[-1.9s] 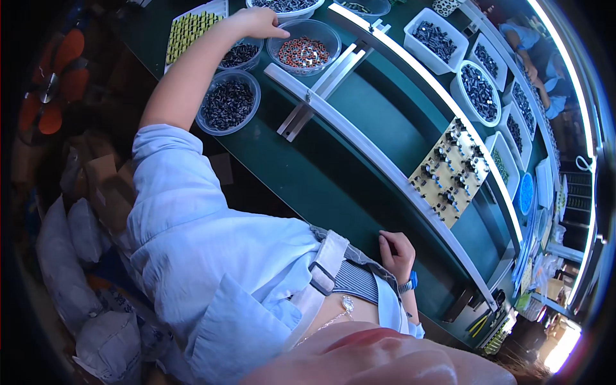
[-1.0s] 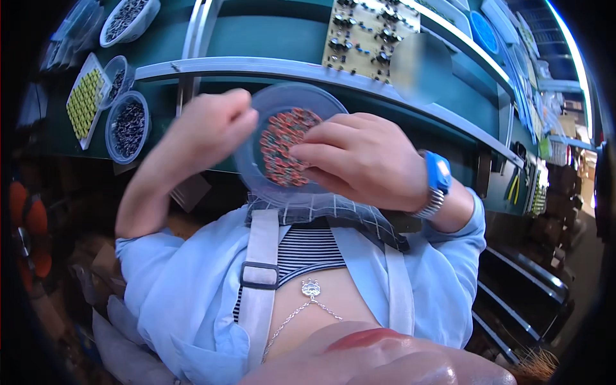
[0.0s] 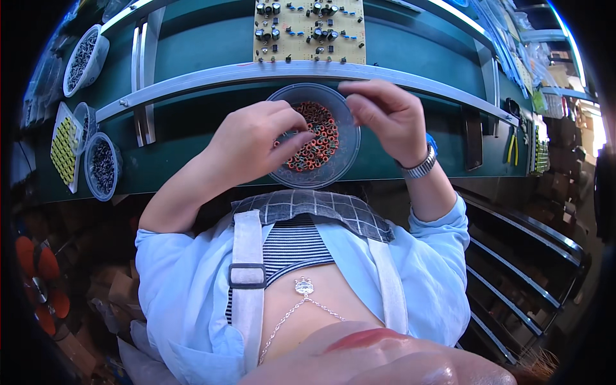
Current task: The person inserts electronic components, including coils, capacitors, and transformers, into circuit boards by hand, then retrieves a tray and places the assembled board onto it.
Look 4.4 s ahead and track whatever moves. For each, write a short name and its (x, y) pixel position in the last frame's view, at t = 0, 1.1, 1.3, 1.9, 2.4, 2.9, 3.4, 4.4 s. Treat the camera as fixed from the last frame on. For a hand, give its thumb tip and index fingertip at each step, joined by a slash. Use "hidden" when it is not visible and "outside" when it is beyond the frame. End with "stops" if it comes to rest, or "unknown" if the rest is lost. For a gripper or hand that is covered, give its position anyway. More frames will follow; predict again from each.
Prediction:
small orange ring coil: (342, 90) (359, 57) stops
small orange ring coil: hidden hidden hidden hidden (313, 83) (309, 51) (307, 56) (302, 58)
left hand: (305, 138)/(299, 128) (307, 145)/(320, 138) (308, 147)/(320, 142) (311, 147)/(321, 141) (302, 101)/(311, 93) (298, 48)/(301, 42) (295, 54)/(298, 50) (304, 155)/(310, 143)
right hand: (350, 107)/(342, 91) (367, 57)/(368, 54) (367, 59)/(368, 55) (368, 63)/(365, 57) (353, 94)/(341, 73) (308, 153)/(299, 143) (297, 151)/(292, 140) (374, 36)/(368, 26)

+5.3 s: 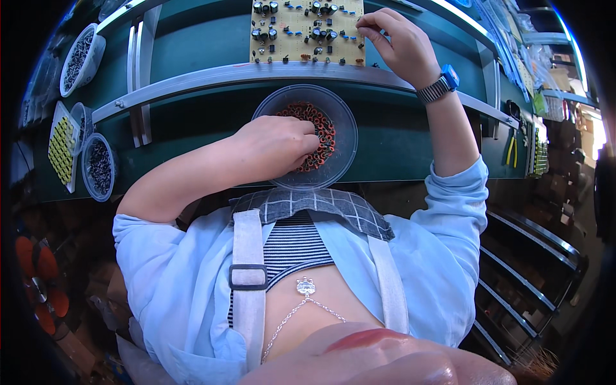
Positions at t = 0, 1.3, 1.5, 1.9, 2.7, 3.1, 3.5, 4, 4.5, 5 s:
small orange ring coil: hidden hidden hidden hidden hidden (368, 4) (357, 0) outside outside (355, 5)
left hand: (300, 157)/(304, 150) (303, 20)/(302, 16) (304, 23)/(304, 17) (297, 24)/(299, 17) (301, 26)/(307, 20) (306, 151)/(311, 139) (293, 156)/(301, 148) (298, 159)/(304, 154) (297, 160)/(304, 154) (298, 160)/(310, 156)
right hand: (364, 32)/(360, 24) (305, 159)/(293, 148) (305, 157)/(295, 149) (299, 153)/(285, 145) (299, 142)/(281, 133) (370, 6)/outside (365, 8)/outside (365, 9)/outside (364, 9)/outside (358, 9)/outside

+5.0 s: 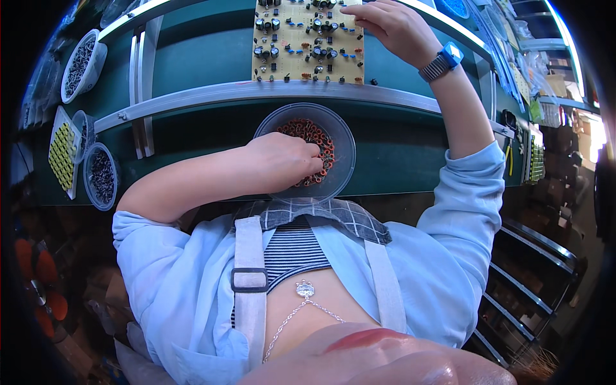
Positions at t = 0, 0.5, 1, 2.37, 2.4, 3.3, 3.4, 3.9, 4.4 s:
small orange ring coil: hidden hidden hidden (309, 13) (308, 13) (303, 20) (303, 20) (305, 23) (306, 25)
small orange ring coil: hidden hidden hidden hidden hidden hidden hidden (352, 20) (361, 7)
left hand: (298, 172)/(309, 168) (300, 172)/(313, 166) (304, 172)/(315, 165) (305, 13)/(304, 5) (304, 14)/(303, 7) (299, 21)/(300, 15) (302, 22)/(304, 17) (301, 67)/(312, 55) (289, 175)/(296, 170)
right hand: (358, 24)/(347, 10) (363, 28)/(350, 13) (368, 31)/(360, 18) (298, 179)/(297, 172) (298, 180)/(296, 173) (289, 183)/(288, 174) (290, 183)/(289, 175) (351, 40)/(344, 20) (367, 9)/(367, 7)

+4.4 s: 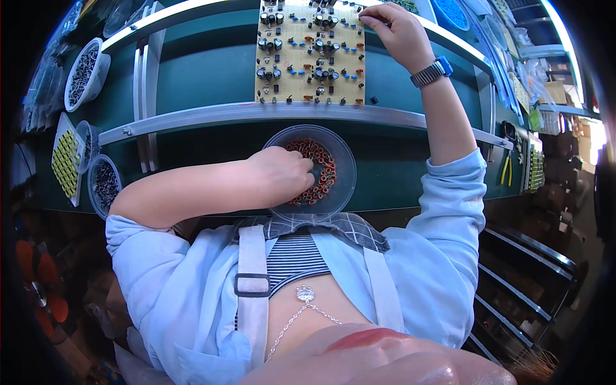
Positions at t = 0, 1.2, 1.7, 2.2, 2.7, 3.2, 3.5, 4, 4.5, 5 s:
clear plastic bowl of orange coils: (308, 172) (308, 172) (308, 172) (308, 172) (308, 172) (308, 172) (308, 172) (295, 177) (104, 116) (113, 83)
left hand: (290, 186)/(297, 180) (305, 8)/(307, 5) (301, 9)/(304, 3) (308, 11)/(315, 4) (298, 11)/(303, 8) (300, 15)/(300, 10) (302, 15)/(298, 9) (270, 188)/(278, 169) (127, 160)/(126, 162) (117, 110)/(115, 103)
right hand: (366, 20)/(366, 18) (310, 193)/(305, 181) (301, 197)/(297, 183) (299, 199)/(296, 184) (299, 201)/(296, 185) (298, 202)/(296, 185) (298, 202)/(297, 185) (334, 167)/(346, 169) (261, 125)/(261, 143) (264, 159)/(269, 167)

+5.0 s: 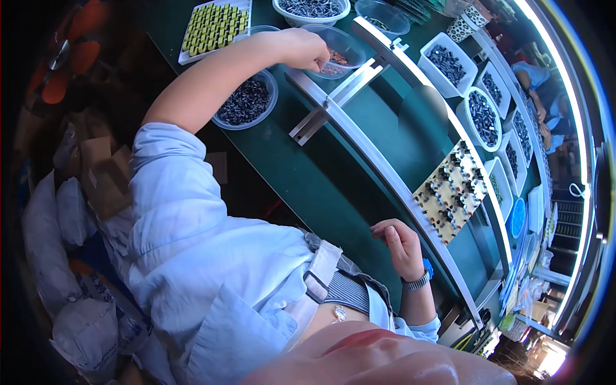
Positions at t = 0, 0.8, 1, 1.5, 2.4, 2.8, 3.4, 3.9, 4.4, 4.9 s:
clear plastic bowl of green capacitors: (382, 17) (382, 17) (382, 17) (389, 19) (405, 25) (386, 243) (391, 243) stops
dark green cylindrical capacitor: hidden hidden hidden hidden hidden hidden hidden (436, 234) (449, 225) (447, 219)
left hand: (313, 68)/(314, 62) (232, 56)/(224, 59) (238, 37)/(232, 41) (349, 7)/(349, 2) (390, 15)/(393, 12) (342, 235)/(348, 234) (354, 234)/(357, 235) (365, 249)/(377, 251) (375, 240)/(382, 240) (373, 242)/(378, 245)
right hand: (386, 228)/(375, 231) (361, 230)/(358, 228) (358, 232)/(355, 230) (352, 232)/(351, 230) (376, 253)/(377, 246) (396, 258)/(400, 242) (374, 246)/(376, 240) (433, 244)/(442, 231) (452, 234)/(454, 224) (451, 223)/(454, 220)

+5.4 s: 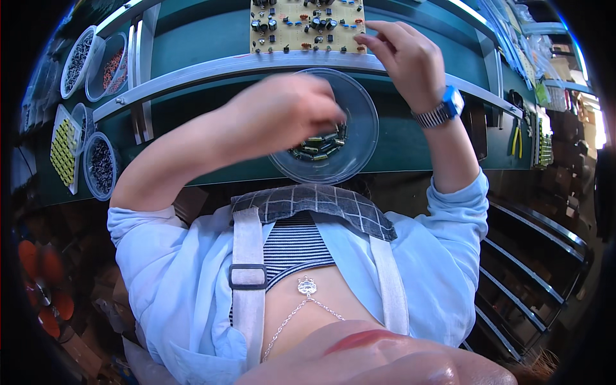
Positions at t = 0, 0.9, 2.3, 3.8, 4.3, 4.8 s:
left hand: (318, 124)/(335, 114) (294, 33)/(296, 28) (313, 139)/(321, 134) (295, 3)/outside (299, 6)/(289, 3) (314, 13)/(306, 6)
right hand: (362, 42)/(370, 34) (308, 148)/(297, 138) (371, 10)/(369, 5) (318, 152)/(307, 141) (322, 148)/(310, 138) (341, 100)/(327, 87)

